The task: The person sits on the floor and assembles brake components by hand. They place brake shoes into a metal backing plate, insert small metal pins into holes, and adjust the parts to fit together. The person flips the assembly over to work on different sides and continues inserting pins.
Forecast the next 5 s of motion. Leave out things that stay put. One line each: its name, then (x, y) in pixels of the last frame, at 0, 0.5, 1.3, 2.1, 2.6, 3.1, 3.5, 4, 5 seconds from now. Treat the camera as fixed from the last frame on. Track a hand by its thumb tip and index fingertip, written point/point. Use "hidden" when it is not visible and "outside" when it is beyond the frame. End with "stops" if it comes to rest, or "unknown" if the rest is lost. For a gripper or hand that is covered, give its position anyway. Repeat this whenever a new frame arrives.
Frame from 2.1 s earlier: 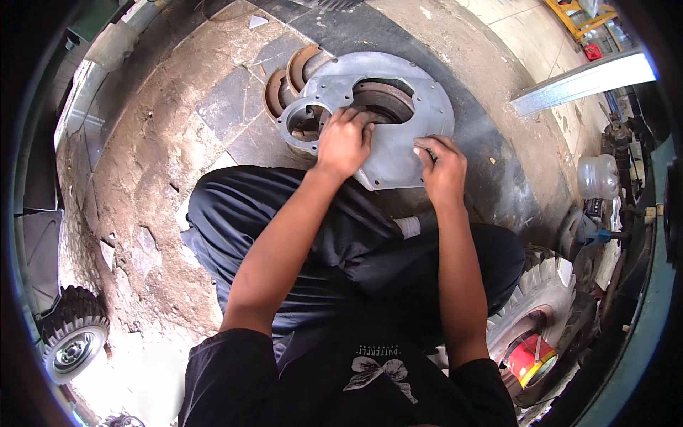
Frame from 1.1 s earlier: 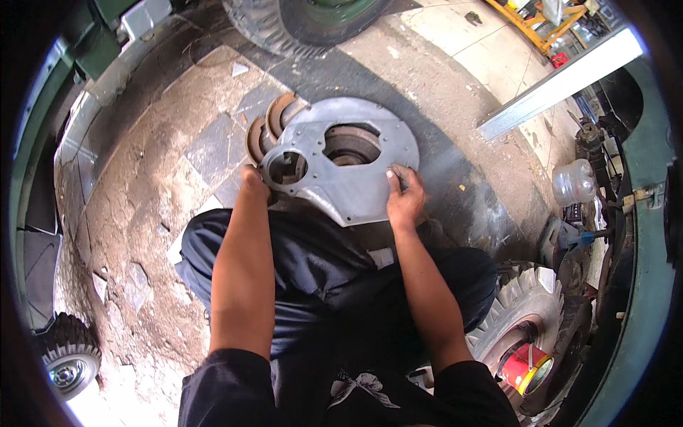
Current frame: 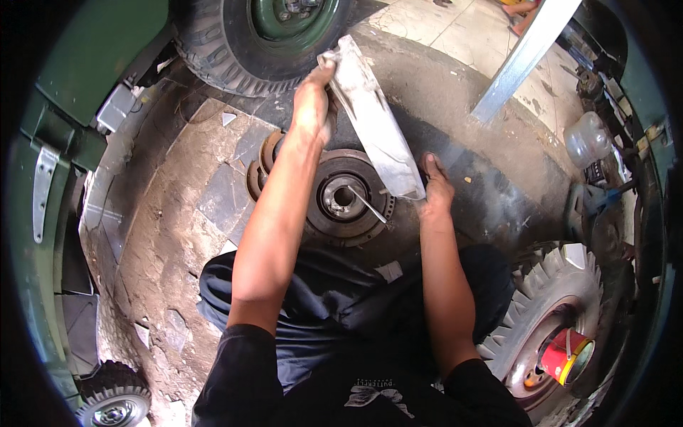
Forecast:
grey cast metal housing plate: (374, 120) (379, 102) (361, 100) (398, 91) (329, 105) (308, 149) (323, 150) (338, 162) (334, 157)
small piece of sandpaper: hidden hidden (416, 151) (425, 157) (379, 179) (352, 209) (362, 186) (383, 139) (350, 91)
left hand: (326, 64)/(340, 59) (342, 25)/(357, 36) (322, 23)/(337, 28) (391, 9)/(396, 14) (306, 8)/(318, 16) (287, 69)/(301, 71) (295, 132)/(300, 142) (309, 148)/(306, 159) (294, 143)/(297, 159)
right hand: (427, 156)/(428, 154) (430, 137)/(426, 133) (411, 148)/(408, 145) (432, 153)/(423, 150) (387, 170)/(371, 164) (359, 202)/(338, 197) (345, 202)/(328, 204) (384, 149)/(390, 134) (359, 106)/(352, 99)

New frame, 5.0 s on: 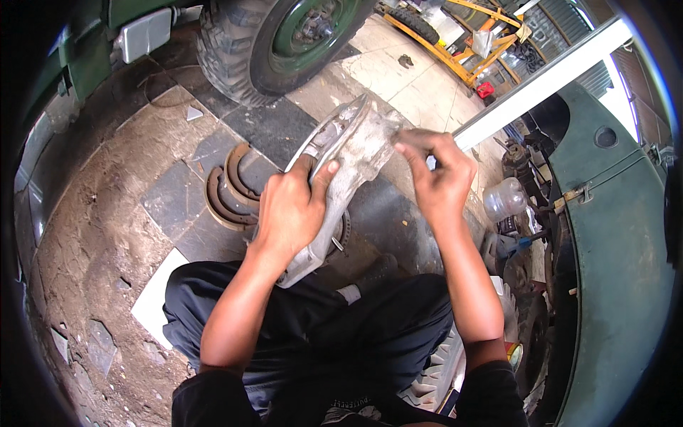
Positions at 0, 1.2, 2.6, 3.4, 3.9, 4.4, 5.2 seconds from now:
grey cast metal housing plate: (334, 184) (330, 189) (325, 189) (323, 186) (324, 187) (323, 190) (322, 194)
small piece of sandpaper: (399, 139) (396, 128) (375, 116) (373, 101) (368, 105) (369, 110) (371, 115)
left hand: (330, 163)/(313, 177) (338, 171)/(315, 181) (328, 176)/(309, 184) (326, 171)/(308, 181) (330, 172)/(310, 182) stops
right hand: (399, 152)/(400, 146) (399, 143)/(399, 133) (372, 121)/(378, 114) (376, 114)/(382, 108) (361, 121)/(368, 116) (368, 119)/(376, 114) (370, 119)/(377, 115)

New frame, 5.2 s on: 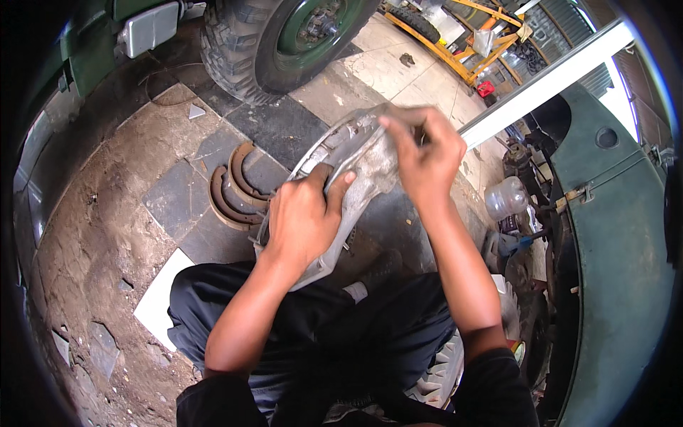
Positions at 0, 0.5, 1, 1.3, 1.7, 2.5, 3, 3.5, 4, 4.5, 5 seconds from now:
grey cast metal housing plate: (335, 192) (340, 193) (345, 195) (351, 198) (354, 197) (340, 191) (336, 187) (338, 187) (341, 192) stops
small piece of sandpaper: (386, 113) (399, 107) (404, 109) (410, 126) (412, 115) (406, 112) (404, 121) (394, 116) (402, 126) (414, 131) (358, 169)
left hand: (346, 175)/(326, 179) (354, 179)/(332, 183) (351, 184)/(330, 188) (356, 188)/(336, 187) (358, 188)/(337, 190) (339, 171)/(319, 198) (342, 166)/(321, 195) (341, 166)/(320, 195) (353, 173)/(328, 196) (351, 174)/(329, 198) (343, 171)/(327, 197)
right hand: (385, 118)/(393, 114) (395, 117)/(404, 114) (403, 116)/(411, 113) (406, 123)/(413, 121) (411, 126)/(418, 123) (403, 119)/(410, 116) (398, 130)/(403, 125) (393, 132)/(393, 126) (402, 138)/(402, 132) (420, 137)/(422, 129) (361, 174)/(361, 166)

